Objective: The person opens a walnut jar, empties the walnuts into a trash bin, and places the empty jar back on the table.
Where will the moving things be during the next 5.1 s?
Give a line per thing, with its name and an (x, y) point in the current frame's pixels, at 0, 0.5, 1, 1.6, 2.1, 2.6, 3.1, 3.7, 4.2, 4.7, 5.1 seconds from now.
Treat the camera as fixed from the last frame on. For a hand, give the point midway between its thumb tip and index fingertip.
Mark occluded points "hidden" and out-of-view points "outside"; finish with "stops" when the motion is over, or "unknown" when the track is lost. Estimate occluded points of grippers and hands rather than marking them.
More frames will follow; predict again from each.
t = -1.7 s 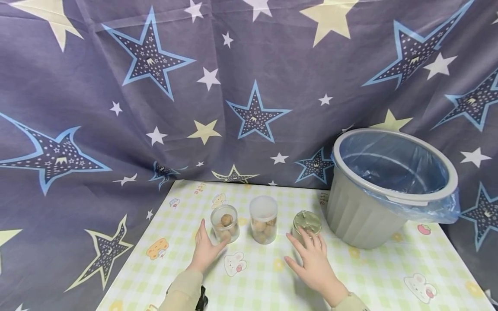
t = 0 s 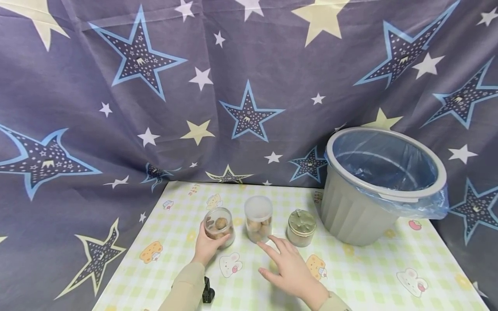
clear plastic jar: (219, 228) (218, 229) (229, 234) (248, 246) (258, 248) (263, 249) (264, 250) (264, 252) (263, 258) (261, 260) (267, 258)
clear round jar lid: (218, 220) (218, 222) (231, 229) (253, 241) (267, 245) (272, 246) (275, 247) (276, 250) (276, 257) (273, 258) (279, 253)
bunch of walnuts: (219, 227) (219, 229) (230, 234) (249, 245) (259, 247) (260, 250) (258, 255) (259, 255) (258, 261) (255, 263) (261, 260)
left hand: (214, 224) (213, 226) (225, 233) (244, 242) (255, 245) (259, 245) (259, 248) (258, 250) (260, 257) (256, 259) (260, 256)
right hand: (252, 253) (255, 246) (256, 240) (257, 240) (257, 241) (258, 243) (262, 244) (262, 247) (261, 256) (261, 258) (267, 245)

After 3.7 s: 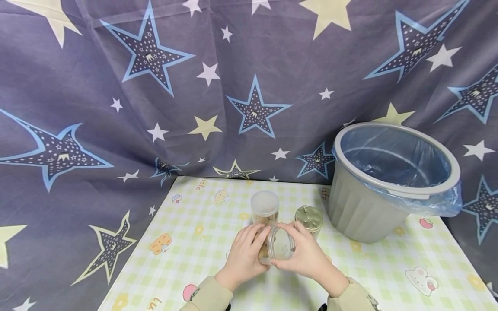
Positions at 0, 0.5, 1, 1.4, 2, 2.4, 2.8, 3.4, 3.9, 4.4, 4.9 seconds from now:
clear plastic jar: (270, 246) (269, 252) (267, 254) (272, 252) (272, 254) stops
clear round jar lid: (282, 244) (281, 251) (279, 252) (285, 248) (286, 252) (282, 251) (282, 250) (284, 250) (284, 256) (284, 255) (285, 251)
bunch of walnuts: (265, 249) (264, 255) (261, 257) (267, 255) (267, 256) (264, 256) (264, 256) (266, 257) stops
left hand: (264, 244) (266, 251) (262, 253) (266, 251) (266, 252) (264, 252) (263, 251) (265, 253) stops
right hand: (267, 241) (267, 250) (266, 252) (273, 240) (270, 250) (274, 252) (284, 237) (270, 245) (271, 256) (271, 252) (270, 247)

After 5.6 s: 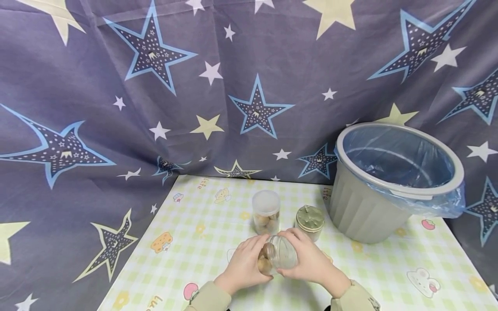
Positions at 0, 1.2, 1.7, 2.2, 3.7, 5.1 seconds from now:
clear plastic jar: (268, 257) (239, 243) (237, 242) (237, 242) (244, 245) (245, 246)
clear round jar lid: (284, 252) (298, 260) (294, 266) (297, 269) (303, 267) (305, 268)
bunch of walnuts: (265, 260) (234, 245) (232, 244) (233, 245) (239, 248) (239, 249)
left hand: (264, 254) (232, 241) (231, 240) (231, 241) (236, 245) (237, 246)
right hand: (271, 251) (284, 257) (281, 262) (285, 264) (295, 268) (307, 237)

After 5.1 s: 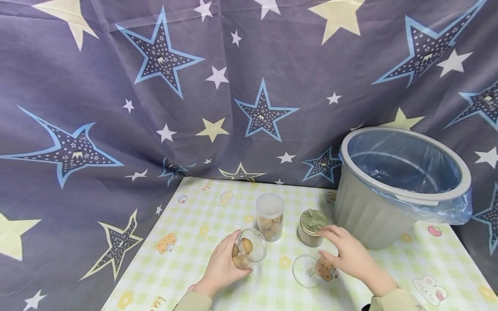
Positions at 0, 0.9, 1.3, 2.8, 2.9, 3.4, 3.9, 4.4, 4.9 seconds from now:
clear plastic jar: (248, 249) (246, 249) (245, 249) (272, 204) (277, 199) (298, 180) (328, 163) (350, 157) (358, 156)
bunch of walnuts: (243, 251) (240, 252) (239, 253) (267, 205) (271, 201) (291, 184) (319, 165) (347, 165) (354, 162)
left hand: (241, 248) (238, 249) (238, 249) (264, 202) (269, 198) (288, 180) (316, 162) (338, 155) (345, 153)
right hand: (311, 241) (370, 200) (396, 201) (399, 192) stops

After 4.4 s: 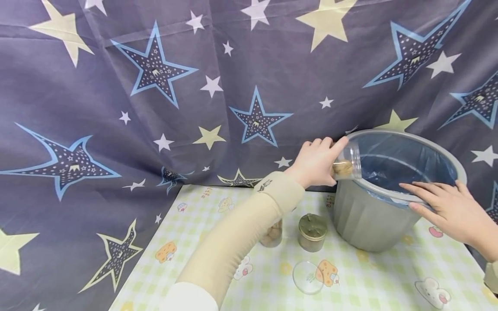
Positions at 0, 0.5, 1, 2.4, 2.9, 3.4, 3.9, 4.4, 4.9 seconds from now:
clear plastic jar: (344, 161) (352, 160) (361, 160) (363, 160) (356, 162) (346, 168) (328, 163) (312, 169) (287, 191)
bunch of walnuts: (342, 168) (348, 166) (365, 169) hidden hidden hidden hidden hidden hidden
left hand: (332, 159) (339, 157) (347, 150) (353, 147) (346, 152) (336, 169) (317, 164) (299, 170) (277, 192)

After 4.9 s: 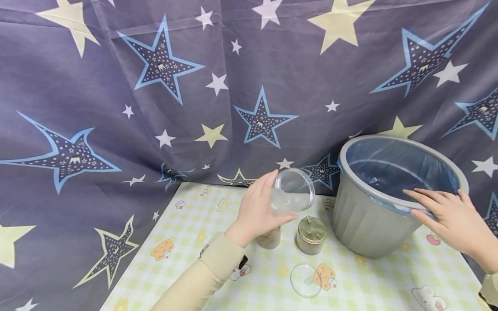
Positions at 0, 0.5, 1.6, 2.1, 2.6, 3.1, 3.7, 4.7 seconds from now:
clear plastic jar: (290, 194) (264, 207) (237, 226) (233, 222) (231, 220) (232, 221) (226, 223) (221, 228)
left hand: (280, 193) (257, 207) (229, 225) (226, 220) (224, 218) (224, 218) (220, 218) (214, 225)

